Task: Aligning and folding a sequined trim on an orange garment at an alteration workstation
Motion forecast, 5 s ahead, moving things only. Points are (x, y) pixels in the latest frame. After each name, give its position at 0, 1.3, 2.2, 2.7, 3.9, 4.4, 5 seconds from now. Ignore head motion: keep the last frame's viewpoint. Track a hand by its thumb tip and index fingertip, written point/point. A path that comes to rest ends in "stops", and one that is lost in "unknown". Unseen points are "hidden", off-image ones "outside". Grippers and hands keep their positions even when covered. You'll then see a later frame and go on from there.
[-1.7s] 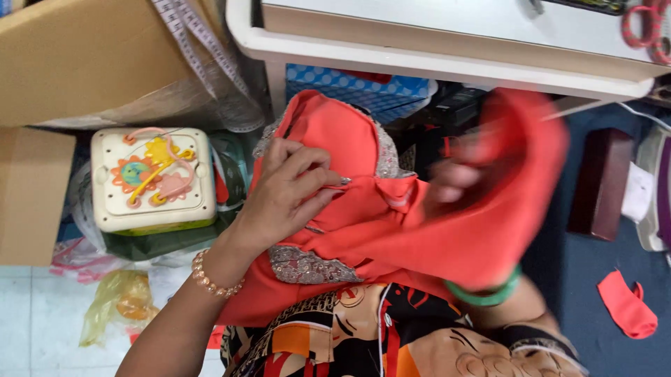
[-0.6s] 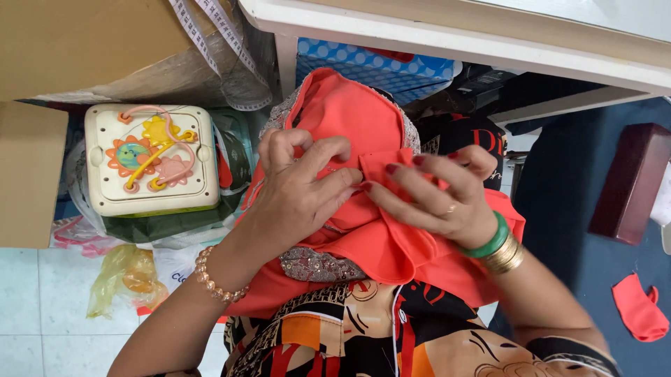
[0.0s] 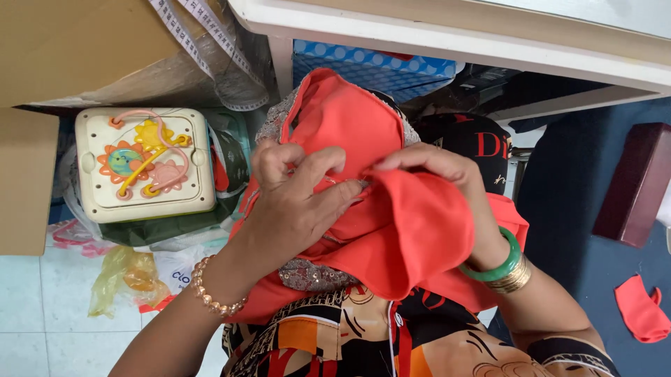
orange garment with sequined trim: (362, 207) (360, 200) (353, 200) (354, 199) (358, 198) (362, 192) (365, 205)
left hand: (354, 187)/(354, 191) (341, 183)/(348, 187) (338, 182)/(334, 180) (339, 192)/(325, 178) (332, 196)/(344, 180) (350, 188)/(342, 192) (345, 175)/(346, 193)
right hand: (395, 179)/(381, 170) (380, 182)/(367, 173) (381, 189)/(366, 179) (378, 185)/(358, 182) (380, 189)/(359, 183) (382, 208)/(362, 198) (375, 200)/(359, 192)

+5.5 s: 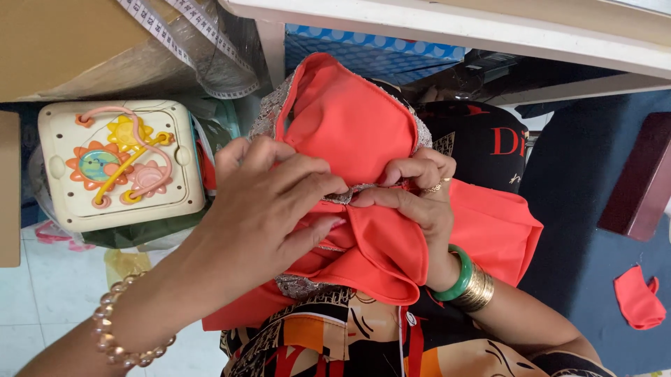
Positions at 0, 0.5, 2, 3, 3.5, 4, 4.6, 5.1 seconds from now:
orange garment with sequined trim: (362, 212) (362, 211) (368, 210) (362, 214) (360, 214) (356, 216) (380, 206) (378, 212)
left hand: (340, 218)/(341, 188) (336, 196)/(342, 191) (331, 198)/(341, 204) (334, 200)/(336, 209) (331, 199)/(335, 206) (329, 193)/(331, 201) (335, 203)/(314, 222) (334, 211)/(310, 231)
right hand: (379, 202)/(356, 198) (375, 197)/(354, 187) (370, 173)/(369, 194) (370, 188)/(367, 185) (367, 192)/(359, 178) (374, 191)/(363, 189) (407, 179)/(386, 169) (383, 196)/(377, 183)

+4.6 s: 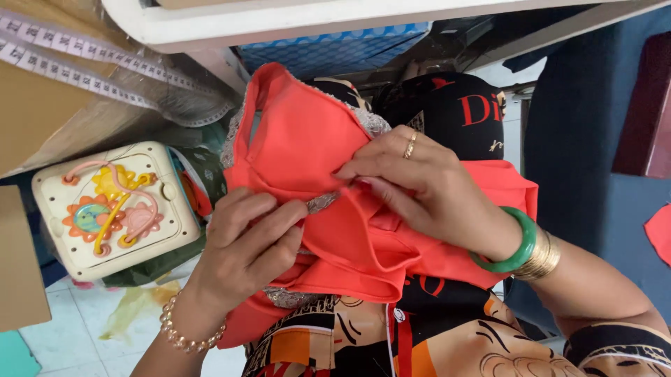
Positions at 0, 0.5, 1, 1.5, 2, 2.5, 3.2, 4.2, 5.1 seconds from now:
left hand: (301, 214)/(283, 237) (303, 221)/(282, 247) (302, 225)/(279, 247) (301, 224)/(284, 244) (299, 224)/(284, 243) (298, 224)/(283, 246) (300, 223)/(280, 250) (293, 214)/(285, 227) (299, 208)/(297, 187)
right hand: (365, 177)/(340, 171) (345, 198)/(334, 187) (387, 225)/(361, 229) (406, 207)/(371, 206) (366, 202)/(346, 199) (365, 191)/(345, 182) (379, 199)/(360, 200) (347, 197)/(348, 188) (341, 184)/(345, 187)

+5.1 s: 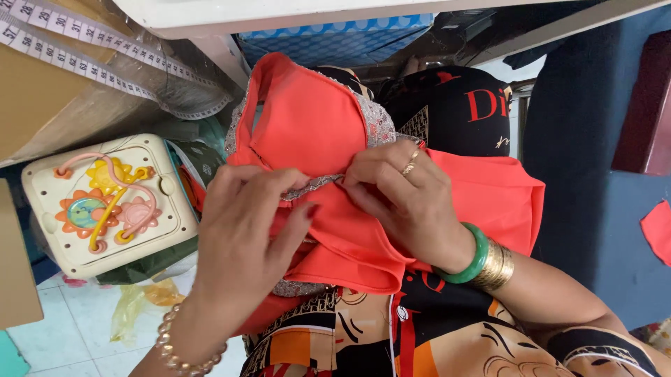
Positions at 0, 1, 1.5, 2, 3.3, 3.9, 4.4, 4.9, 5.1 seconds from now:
orange garment with sequined trim: (338, 201) (341, 193) (340, 198) (364, 204) (343, 221) (344, 220) (368, 228) (369, 233) (365, 234)
left hand: (305, 201)/(303, 180) (319, 174)/(315, 160) (308, 163)/(314, 151) (362, 248)/(361, 232) (316, 205)/(321, 194) (284, 206)/(292, 199) (264, 220)/(273, 215) (275, 210)/(287, 199) (287, 205)/(302, 191)
right hand: (347, 177)/(352, 180) (357, 165)/(356, 159) (346, 213)/(331, 221) (409, 319)/(397, 341) (354, 189)/(346, 189) (353, 190)/(344, 185) (398, 125)/(405, 127) outside (402, 187)/(422, 176)

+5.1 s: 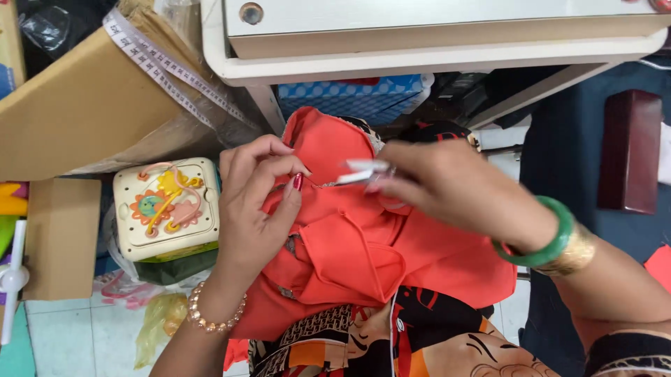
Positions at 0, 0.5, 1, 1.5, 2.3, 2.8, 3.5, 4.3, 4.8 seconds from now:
left hand: (292, 178)/(303, 170) (260, 177)/(274, 171) (298, 192)/(306, 177) (319, 198)/(329, 180) (299, 202)/(304, 202) (301, 204)/(312, 195) (348, 204)/(348, 206) (287, 196)/(318, 186) (329, 217)/(342, 204)
right hand: (376, 181)/(393, 176) (362, 169)/(363, 171) (407, 54)/(391, 28) (350, 189)/(349, 185) (366, 197)/(365, 189) (362, 203)/(356, 201) (359, 205)/(359, 201) (364, 205)/(361, 202) (369, 213)/(361, 206)

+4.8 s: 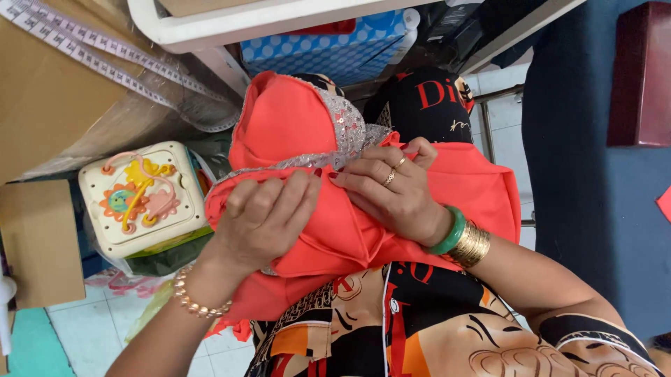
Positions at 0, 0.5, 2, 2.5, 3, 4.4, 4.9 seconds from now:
orange garment with sequined trim: (338, 197) (344, 191) (324, 189) (314, 190) (311, 194) (315, 195) (316, 193)
left hand: (303, 197)/(316, 180) (313, 190)/(319, 185) (278, 194)/(294, 180) (274, 183)/(281, 180) (272, 192)/(284, 183) (265, 188)/(283, 178) (266, 189)/(286, 173)
right hand: (346, 188)/(337, 180) (355, 180)/(348, 182) (350, 184)/(337, 175) (346, 173)/(321, 167) (345, 169)/(314, 174) (333, 179)/(301, 169) (341, 178)/(308, 172)

